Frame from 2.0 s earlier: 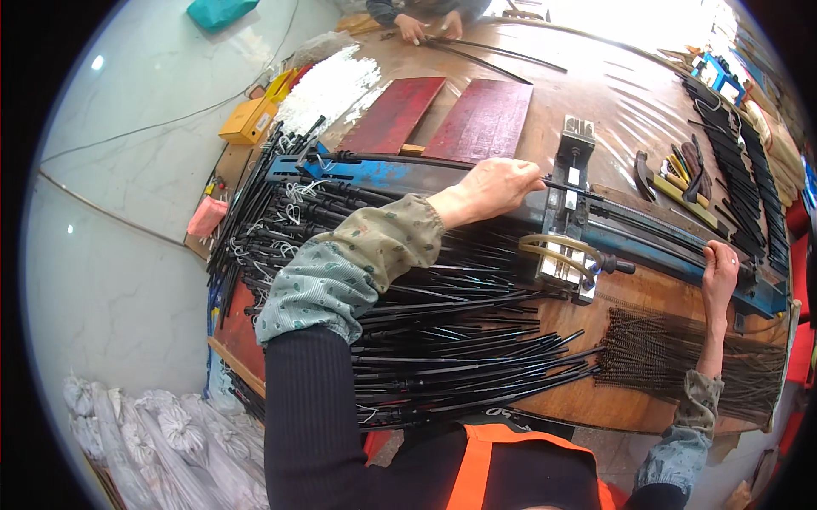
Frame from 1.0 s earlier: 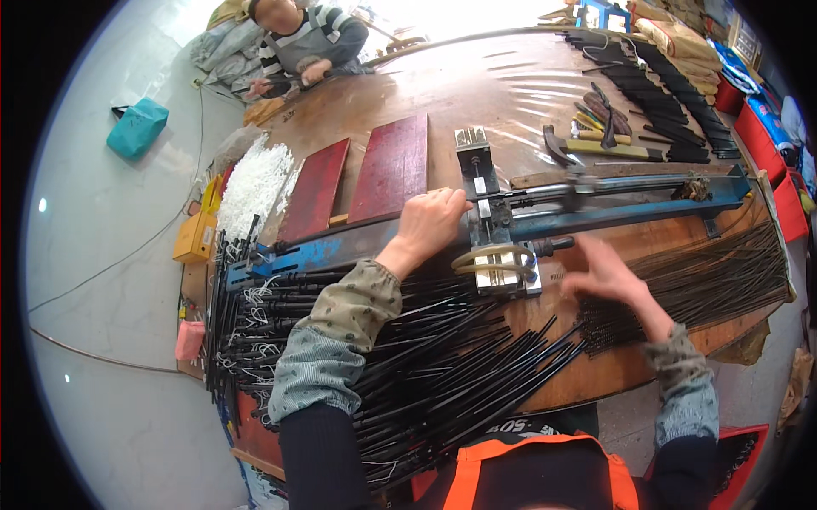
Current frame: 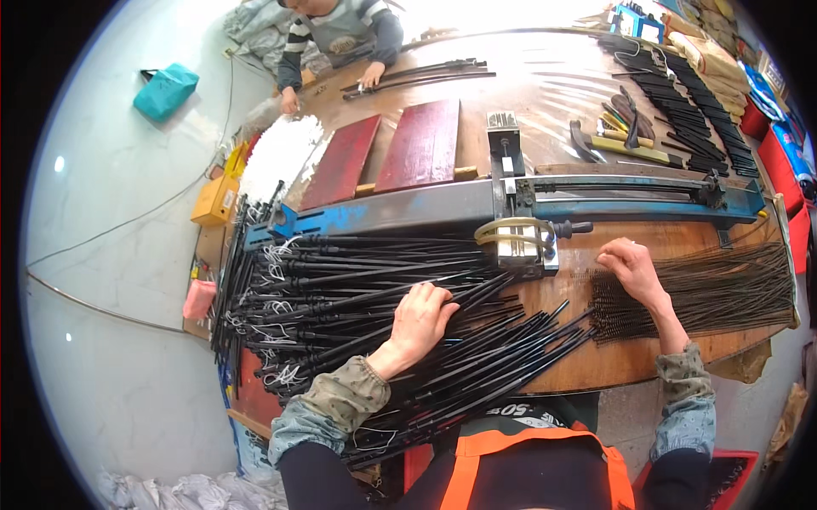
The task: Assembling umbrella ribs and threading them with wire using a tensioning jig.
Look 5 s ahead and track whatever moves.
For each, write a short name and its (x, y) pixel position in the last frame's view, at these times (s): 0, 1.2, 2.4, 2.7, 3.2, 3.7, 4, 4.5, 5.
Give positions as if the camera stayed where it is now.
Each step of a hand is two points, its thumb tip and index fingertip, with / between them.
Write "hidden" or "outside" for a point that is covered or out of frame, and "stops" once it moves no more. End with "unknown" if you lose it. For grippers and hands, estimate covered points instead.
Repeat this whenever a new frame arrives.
black umbrella shaft: (389, 329) (401, 355) (389, 338) (397, 338) (401, 336) (530, 204) (501, 202) (464, 199) (478, 215)
long thin coil spring: hidden hidden hidden hidden (679, 312) (677, 252) (656, 230) (664, 223) (643, 230)
left hand: (456, 306)/(449, 299) (515, 323)/(504, 321) (305, 364)/(298, 368) (278, 358)/(276, 355) (515, 334)/(516, 320) (557, 212)/(594, 194) (542, 200)/(559, 187) (482, 206)/(501, 185) (474, 227)/(495, 204)
right hand: (603, 262)/(603, 258) (568, 293)/(552, 284) (568, 278)/(571, 276) (568, 277)/(571, 273) (555, 312)/(564, 330) (631, 216)/(638, 192) (631, 217)/(654, 178) (633, 222)/(629, 210) (587, 227)/(587, 205)

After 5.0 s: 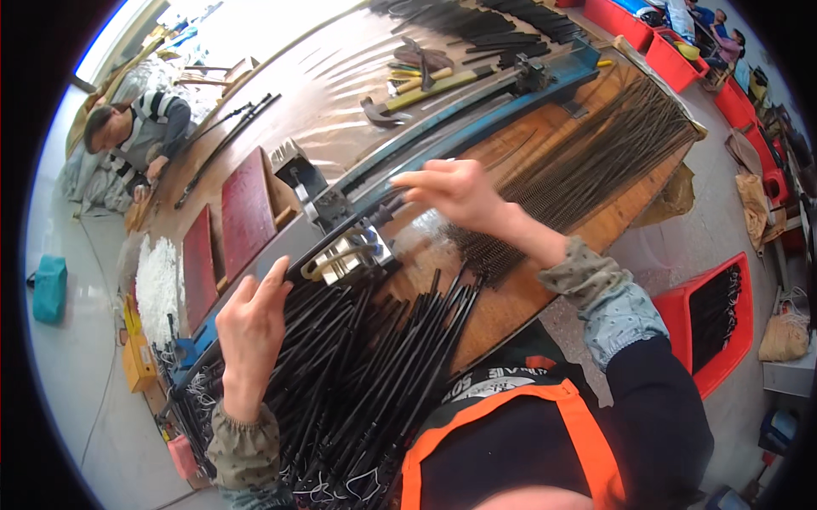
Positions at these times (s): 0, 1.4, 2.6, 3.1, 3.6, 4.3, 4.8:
black umbrella shaft: (283, 278) (264, 265) (270, 269) (273, 265) (225, 219) (220, 152) (220, 152)
black umbrella shaft: hidden hidden hidden hidden (334, 372) (309, 409) (321, 386)
long thin coil spring: (453, 172) (425, 125) hidden hidden hidden hidden hidden
black jig lever handle: (383, 214) (383, 214) (389, 207) (401, 211) (392, 208) stops
left hand: (294, 285)/(295, 255) (271, 255)/(265, 249) (300, 223)/(292, 233) (303, 225)/(296, 235) (275, 288)/(270, 288) (370, 332)/(367, 325) (400, 319)/(390, 314)
right hand: (395, 209)/(379, 191) (470, 93)/(469, 92) (428, 198)/(417, 179) (433, 237)/(419, 208) (438, 214)/(436, 208) (426, 262)/(426, 265) (433, 285)/(425, 283)

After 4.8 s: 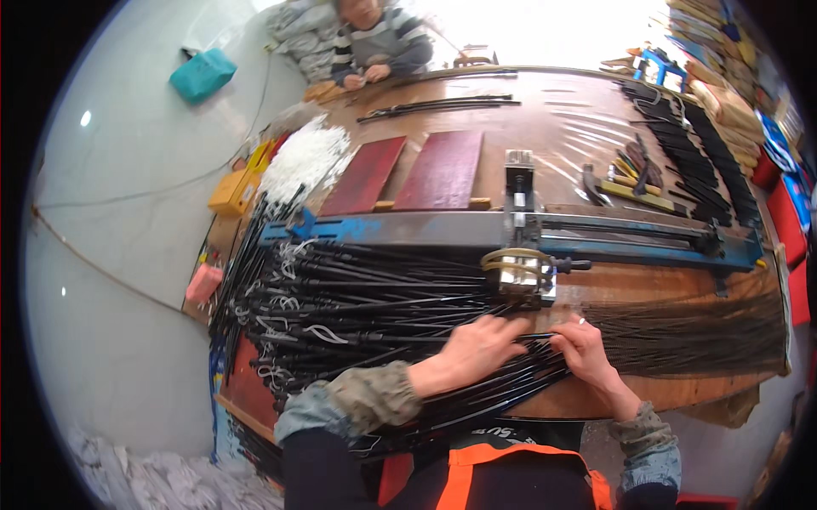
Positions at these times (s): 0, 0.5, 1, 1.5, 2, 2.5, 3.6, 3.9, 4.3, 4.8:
black umbrella shaft: (415, 339) (528, 233) (532, 218) (468, 215) (368, 186) (350, 206) (420, 211) (439, 212) stops
long thin coil spring: (664, 334) (665, 268) (651, 261) (623, 230) (540, 167) (574, 185) hidden hidden hidden hidden
left hand: (517, 342)/(513, 332) (533, 247)/(548, 240) (544, 230)/(573, 220) (486, 212)/(512, 195) (372, 188)/(377, 166) (374, 209)/(381, 187) (497, 212)/(487, 213) (495, 209)/(485, 210) (493, 208)/(480, 209) (500, 209)/(486, 211)
right hand: (555, 338)/(551, 332) (648, 277)/(662, 251) (630, 263)/(647, 235) (618, 254)/(624, 234) (505, 204)/(505, 198) (593, 205)/(590, 206) (628, 266)/(627, 250) (586, 277)/(589, 255) (575, 273)/(577, 255) (582, 274)/(581, 262)

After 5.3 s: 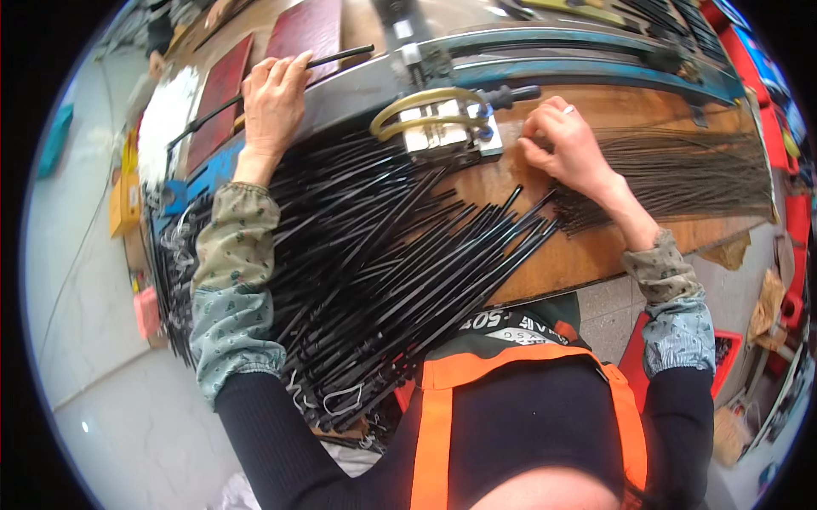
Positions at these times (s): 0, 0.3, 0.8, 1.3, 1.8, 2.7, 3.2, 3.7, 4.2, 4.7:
black umbrella shaft: hidden (344, 269) (379, 254) (416, 177) (534, 89) (517, 92) (523, 99) (490, 75) (326, 56) (177, 128)
long thin coil spring: hidden hidden (620, 161) (639, 151) (678, 130) (698, 142) (688, 138) (670, 151) (634, 87) outside
left hand: (319, 71)/(321, 56) (401, 210)/(388, 211) (467, 212)/(454, 209) (501, 171)/(510, 157) (558, 104)/(602, 80) (543, 105)/(592, 86) (559, 121)/(581, 103) (526, 95)/(554, 78) (395, 29)/(422, 12) (179, 137)/(174, 120)
right hand: (527, 140)/(534, 134) (523, 148)/(524, 143) (514, 183)/(513, 174) (556, 163)/(553, 127) (661, 111)/(667, 94) (710, 115)/(711, 118) (703, 127)/(703, 133) (653, 152)/(657, 137) (642, 108)/(648, 92) (392, 26)/(384, 23)

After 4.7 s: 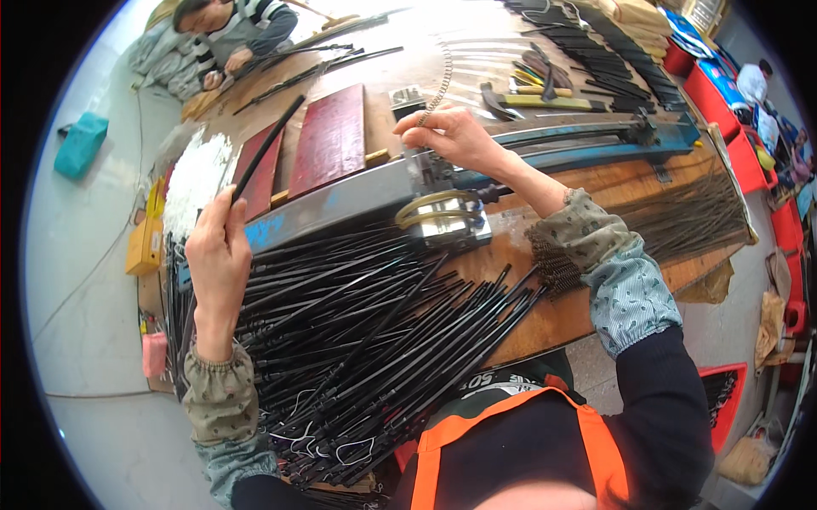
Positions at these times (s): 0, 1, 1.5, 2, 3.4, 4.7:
black umbrella shaft: (236, 194) (333, 185) (321, 192) (320, 193) (319, 195) (305, 167)
long thin coil spring: (438, 96) (540, 131) (532, 131) (535, 135) (519, 140) hidden
left hand: (238, 202)/(234, 186) (386, 167)/(374, 163) (393, 169)/(385, 162) (404, 167)/(399, 158) (406, 166)/(393, 166) (360, 183)/(356, 171)
right hand: (405, 136)/(398, 132) (595, 123)/(599, 123) (591, 123)/(595, 122) (595, 128)/(592, 119) (572, 135)/(564, 121) (560, 211)/(557, 199)

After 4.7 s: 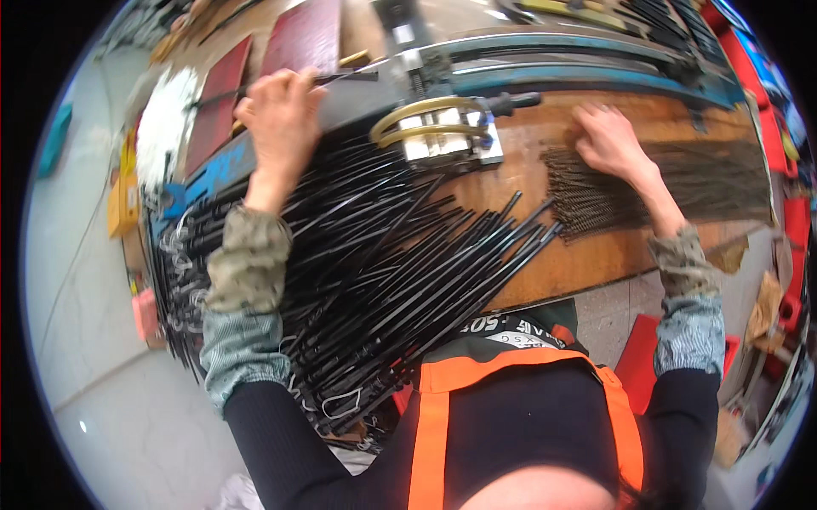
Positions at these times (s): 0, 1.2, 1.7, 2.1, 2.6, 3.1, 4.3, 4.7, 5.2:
black umbrella shaft: (274, 87) outside outside outside outside outside hidden hidden hidden
black umbrella shaft: hidden (379, 259) (426, 84) (469, 74) (428, 70) (173, 130) (251, 116) (254, 126) (274, 115)
long thin coil spring: hidden (638, 164) (644, 99) (655, 101) (619, 83) (503, 2) (546, 39) (543, 40) hidden
left hand: (326, 96)/(319, 82) (465, 212)/(473, 183) (468, 98)/(493, 75) (512, 87)/(550, 63) (460, 84)/(500, 55) (238, 57)/(224, 52) (364, 70)/(349, 67) (377, 70)/(369, 69) (367, 71)/(353, 76)
right hand: (578, 134)/(575, 120) (520, 176)/(513, 166) (613, 100)/(629, 68) (644, 102)/(650, 80) (609, 104)/(610, 72) (575, 77)/(567, 67) (628, 45)/(631, 45) (625, 44)/(630, 45) (572, 108)/(569, 85)

